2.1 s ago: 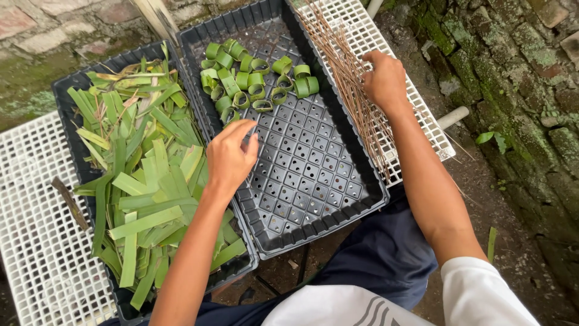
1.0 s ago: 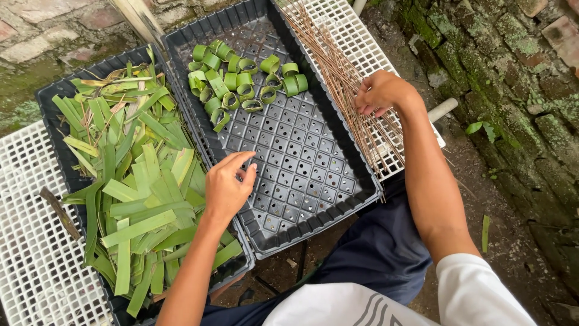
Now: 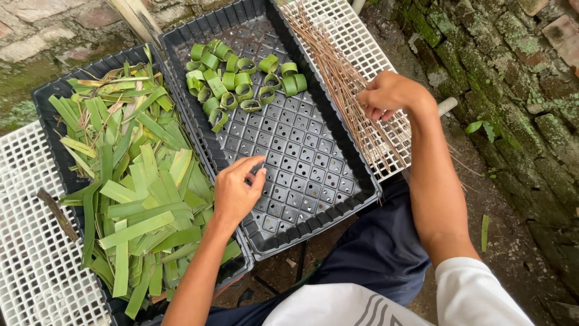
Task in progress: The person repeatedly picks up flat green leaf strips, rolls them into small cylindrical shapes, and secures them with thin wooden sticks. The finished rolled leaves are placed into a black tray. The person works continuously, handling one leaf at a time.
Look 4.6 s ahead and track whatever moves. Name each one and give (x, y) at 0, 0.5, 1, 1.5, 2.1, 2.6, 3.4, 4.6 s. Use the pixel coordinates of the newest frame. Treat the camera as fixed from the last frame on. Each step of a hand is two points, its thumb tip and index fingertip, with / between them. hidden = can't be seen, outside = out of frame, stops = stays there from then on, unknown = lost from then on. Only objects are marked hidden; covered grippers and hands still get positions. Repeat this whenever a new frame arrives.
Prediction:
thin wooden stick: (384, 134) (386, 145) (288, 115) (267, 131) (236, 205) (228, 212) (297, 138) (308, 147)
thin wooden stick: hidden (382, 141) (306, 112) (292, 193) (295, 163) (374, 110) hidden hidden
left hand: (261, 170)/(265, 160) (308, 158)/(309, 136) (243, 93)/(245, 82) (226, 113)/(229, 108) (141, 152)/(140, 143) (176, 153)/(175, 139) (156, 133)/(160, 127) (188, 268)/(173, 272)
right hand: (360, 103)/(365, 110) (368, 108)/(369, 123) (324, 137)/(326, 147) (284, 124)/(280, 142) (280, 165)/(288, 165) (356, 86)/(361, 87) (277, 139)/(276, 144) (301, 148)/(292, 132)

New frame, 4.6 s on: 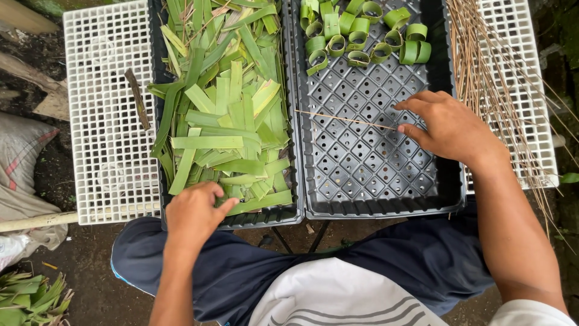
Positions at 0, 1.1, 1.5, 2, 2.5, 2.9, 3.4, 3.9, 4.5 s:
green leaf strip: hidden hidden (198, 129) (340, 123) (356, 112) (349, 112) (357, 118) (364, 125) (360, 127)
left hand: (238, 201)/(223, 198) (217, 186)/(226, 176) (166, 90)/(148, 77) (332, 82)/(327, 59) (352, 113)/(350, 88) (341, 107)/(342, 88) (342, 105)/(358, 95) (343, 114)/(366, 114) (343, 112)/(364, 112)
right hand: (400, 129)/(395, 107) (400, 134)/(397, 112) (397, 133)/(394, 110) (352, 140)/(345, 139) (362, 127)/(358, 124) (353, 137)/(351, 132) (361, 125)/(360, 133) (366, 124)/(361, 129) (361, 138)/(357, 135)

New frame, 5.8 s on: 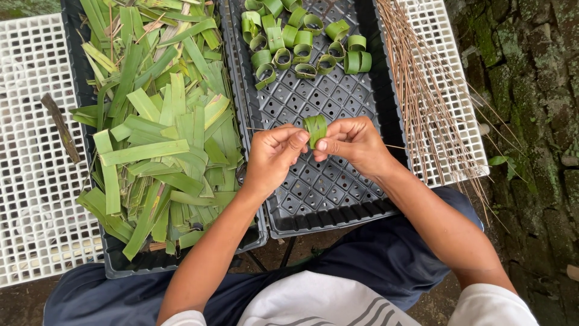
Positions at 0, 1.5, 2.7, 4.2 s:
thin wooden stick: (353, 141) (343, 140) (421, 165) (403, 176)
green leaf strip: (315, 129) (250, 95) (297, 126) (325, 134)
left hand: (306, 132)/(313, 138) (256, 109)/(256, 96) (306, 138)/(305, 127) (316, 148)/(314, 136)
right hand: (317, 146)/(316, 140) (294, 118)/(293, 109) (323, 140)/(316, 140) (328, 137)/(329, 133)

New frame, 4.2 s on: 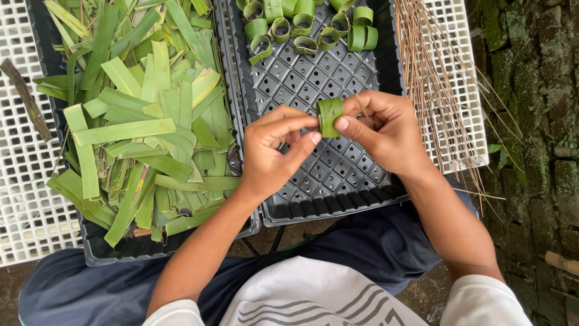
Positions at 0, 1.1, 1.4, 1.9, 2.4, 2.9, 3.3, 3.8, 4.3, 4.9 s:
thin wooden stick: (412, 165) (410, 163) (412, 166) (414, 170) (408, 165) (408, 165) (412, 173) (408, 175) (419, 175) (411, 129)
green leaf strip: (330, 117) (325, 113) (327, 112) (317, 112) (317, 109) (304, 105) (307, 109) (314, 115) (310, 110) (311, 117)
left hand: (320, 132)/(319, 119) (313, 126)/(320, 125) (325, 128)/(323, 128) (323, 128)/(320, 121) (317, 126)/(318, 114) (305, 117)/(306, 104) (306, 122)/(307, 113) (308, 126)/(322, 119) (307, 123)/(310, 113) (302, 129)/(310, 122)
right hand: (334, 120)/(334, 116) (328, 125)/(331, 120) (330, 125)/(334, 125) (322, 128)/(325, 129) (323, 121)/(326, 123) (341, 118)/(326, 104) (330, 127)/(329, 131) (331, 126)/(329, 134) (328, 124)/(325, 128) (327, 123)/(321, 129)

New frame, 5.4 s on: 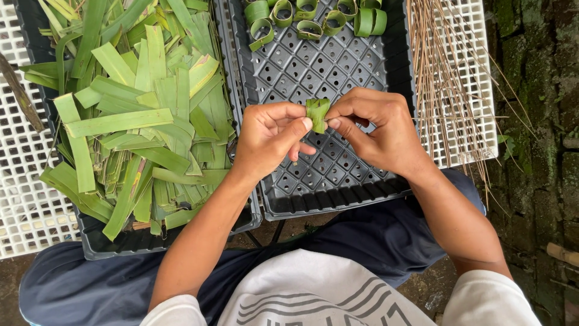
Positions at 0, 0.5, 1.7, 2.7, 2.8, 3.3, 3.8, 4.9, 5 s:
thin wooden stick: (421, 118) (424, 113) (425, 98) (492, 130) (488, 121) (497, 118) (470, 107) (463, 101) (463, 103)
green leaf strip: (318, 114) (318, 108) (319, 102) (304, 87) (292, 48) (301, 36) stops
left hand: (309, 123)/(319, 115) (312, 123)/(318, 113) (317, 113)/(321, 106) (299, 101)/(306, 91) (288, 81)/(297, 54) (177, 144)/(186, 127) (213, 228)/(221, 213) (213, 209)/(201, 178) (210, 203)/(199, 173)
right hand: (328, 116)/(322, 122) (331, 111)/(327, 117) (333, 114)/(335, 104) (461, 41)/(439, 29) (453, 42)/(437, 11) (439, 49)/(426, 49) (404, 71)/(416, 62) (391, 79)/(400, 68) (391, 80)/(400, 71)

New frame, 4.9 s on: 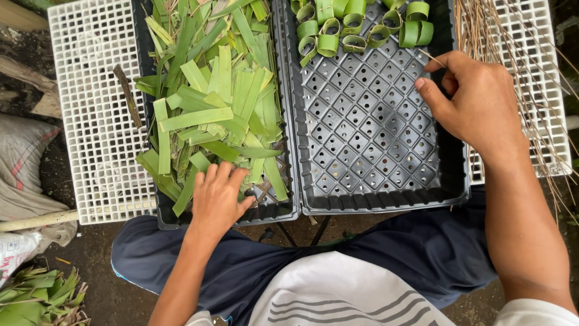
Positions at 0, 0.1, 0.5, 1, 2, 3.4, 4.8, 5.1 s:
thin wooden stick: (498, 101) (498, 104) (498, 106) (493, 111) (501, 113) (495, 111) (483, 126) (482, 127)
green leaf strip: hidden hidden hidden hidden (223, 118) (185, 103) (218, 111) (222, 115)
green leaf strip: hidden hidden hidden (199, 196) (214, 206) stops
left hand: (252, 199)/(244, 171) (250, 193)/(243, 166) (235, 173)/(242, 161) (198, 196)/(217, 182) (232, 136)/(214, 129) (179, 87)/(174, 78) (223, 109)/(218, 105) (213, 109)/(208, 101)
right hand: (420, 82)/(430, 72) (421, 83)/(431, 74) (418, 86)/(428, 76) (415, 88)/(424, 79) (432, 82)/(421, 63) (426, 94)/(412, 81) (405, 114)/(405, 98) (405, 115)/(403, 103)

